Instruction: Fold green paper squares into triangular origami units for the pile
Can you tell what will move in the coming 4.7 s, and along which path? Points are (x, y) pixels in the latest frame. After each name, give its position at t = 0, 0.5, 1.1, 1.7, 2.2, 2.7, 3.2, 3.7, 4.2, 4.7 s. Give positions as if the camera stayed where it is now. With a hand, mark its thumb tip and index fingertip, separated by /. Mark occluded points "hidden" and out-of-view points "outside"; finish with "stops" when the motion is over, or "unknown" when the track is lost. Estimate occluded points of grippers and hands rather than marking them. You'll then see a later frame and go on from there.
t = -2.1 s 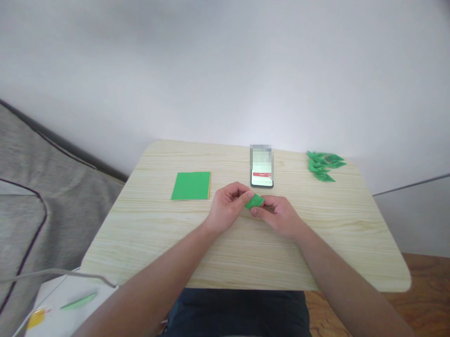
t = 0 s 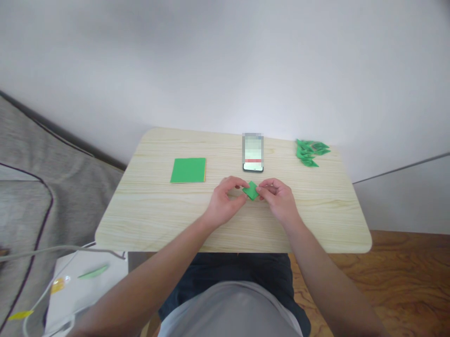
left hand: (244, 196)/(249, 188) (246, 199)/(251, 199) (245, 201)/(251, 193) (248, 200)/(254, 196) (247, 197)/(249, 198) (248, 194)/(246, 193) stops
right hand: (256, 188)/(260, 187) (255, 194)/(256, 193) (261, 197)/(257, 194) (262, 199)/(257, 195) (258, 200)/(255, 197) (260, 196)/(260, 195) (258, 194)/(262, 196) (254, 194)/(262, 197) (260, 197)/(261, 197) (255, 193)/(262, 198)

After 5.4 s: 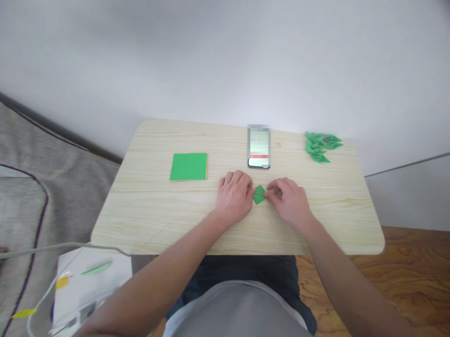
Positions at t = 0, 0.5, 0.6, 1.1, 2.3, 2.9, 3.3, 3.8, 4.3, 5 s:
left hand: (253, 189)/(251, 189) (255, 194)/(256, 188) (255, 194)/(256, 189) (256, 200)/(259, 201) (257, 208)/(261, 208) (257, 203)/(254, 202) (255, 201)/(250, 202) (252, 201)/(251, 201) (254, 202)/(251, 202) (254, 199)/(259, 195)
right hand: (265, 193)/(268, 190) (269, 194)/(267, 192) (269, 195)/(268, 193) (272, 202)/(268, 202) (268, 209)/(263, 209) (269, 207)/(269, 206) (271, 203)/(271, 204) (266, 200)/(266, 201) stops

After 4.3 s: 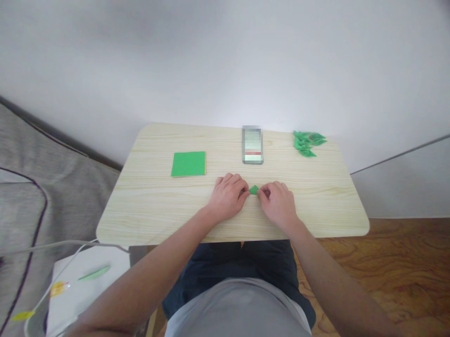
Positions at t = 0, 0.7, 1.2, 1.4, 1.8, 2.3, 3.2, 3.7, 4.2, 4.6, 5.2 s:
folded green origami paper: (254, 190) (255, 191) (256, 191) (256, 192) (255, 191) (254, 179) (263, 92) (261, 98) (260, 81) (264, 84) (265, 86)
left hand: (249, 193)/(246, 193) (249, 190)/(254, 186) (249, 190)/(255, 189) (249, 191)/(255, 188) (250, 194)/(257, 188) (251, 178)/(253, 179) (262, 97)/(258, 98) (255, 98)/(256, 95) (258, 84)/(254, 73) (262, 86)/(260, 74) (269, 92)/(265, 81)
right hand: (260, 191)/(262, 194) (261, 192)/(263, 193) (266, 194)/(263, 193) (266, 194)/(263, 193) (260, 193)/(260, 191) (260, 180)/(257, 182) (269, 99)/(271, 95) (264, 106)/(265, 103) (263, 98)/(259, 81) (272, 92)/(263, 85) (269, 95)/(267, 99)

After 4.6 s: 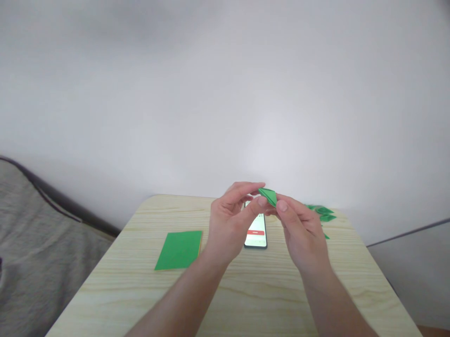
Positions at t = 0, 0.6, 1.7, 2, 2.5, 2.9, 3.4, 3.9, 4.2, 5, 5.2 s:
folded green origami paper: (269, 197) (271, 197) (265, 206) (265, 209) (267, 209) (267, 209) (267, 210) (269, 207) (271, 204) (270, 218) (269, 214)
left hand: (267, 201)/(265, 186) (275, 207)/(270, 191) (261, 209)/(270, 208) (262, 212)/(272, 213) (263, 213)/(272, 213) (265, 211)/(273, 213) (264, 213)/(274, 213) (262, 208)/(267, 206) (261, 203)/(262, 200) (269, 210)/(269, 209) (270, 209)/(269, 199)
right hand: (278, 205)/(268, 195) (274, 205)/(273, 208) (274, 211)/(273, 212) (275, 212)/(272, 212) (275, 214)/(273, 210) (276, 213)/(275, 209) (276, 216)/(273, 214) (280, 208)/(282, 207) (285, 204)/(282, 195) (271, 212)/(270, 205) (271, 211)/(272, 210)

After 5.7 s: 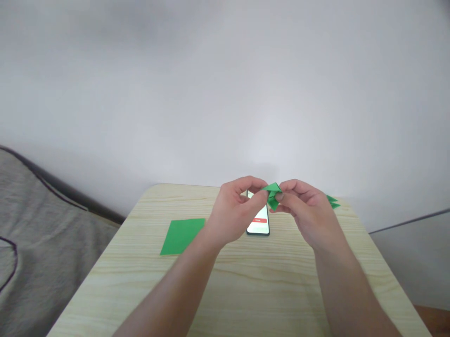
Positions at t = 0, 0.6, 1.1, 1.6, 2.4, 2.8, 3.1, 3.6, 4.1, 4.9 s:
left hand: (267, 193)/(271, 191) (269, 194)/(269, 201) (262, 194)/(264, 201) (263, 196)/(262, 203) (264, 191)/(268, 195) (263, 190)/(265, 196) (267, 195)/(273, 198) (272, 196)/(278, 188) (272, 199)/(280, 195) (276, 195)/(275, 197)
right hand: (277, 194)/(278, 192) (274, 194)/(274, 197) (272, 195)/(270, 195) (273, 195)/(278, 207) (274, 191)/(278, 203) (275, 195)/(277, 205) (276, 195)/(279, 207) (279, 190)/(274, 197) (280, 194)/(282, 194) (281, 196)/(281, 202)

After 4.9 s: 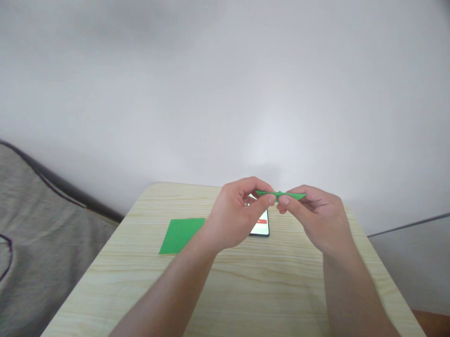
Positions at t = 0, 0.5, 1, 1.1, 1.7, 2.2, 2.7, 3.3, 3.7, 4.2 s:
folded green origami paper: (280, 196) (280, 198) (281, 199) (281, 201) (273, 195) (273, 192) (270, 194) (272, 193) (273, 187) (276, 192)
left hand: (277, 197)/(275, 198) (277, 198)/(272, 199) (274, 194)/(267, 198) (274, 196)/(267, 200) (265, 181)/(260, 186) (271, 197)/(262, 205) (277, 204)/(270, 204) (263, 189)/(260, 189) (265, 187)/(264, 184) (270, 191)/(270, 189)
right hand: (281, 198)/(282, 204) (280, 201)/(284, 210) (275, 204)/(278, 210) (276, 205)/(281, 215) (277, 200)/(277, 215) (277, 202)/(277, 211) (277, 203)/(275, 210) (286, 197)/(284, 205) (289, 190)/(286, 185) (283, 198)/(285, 193)

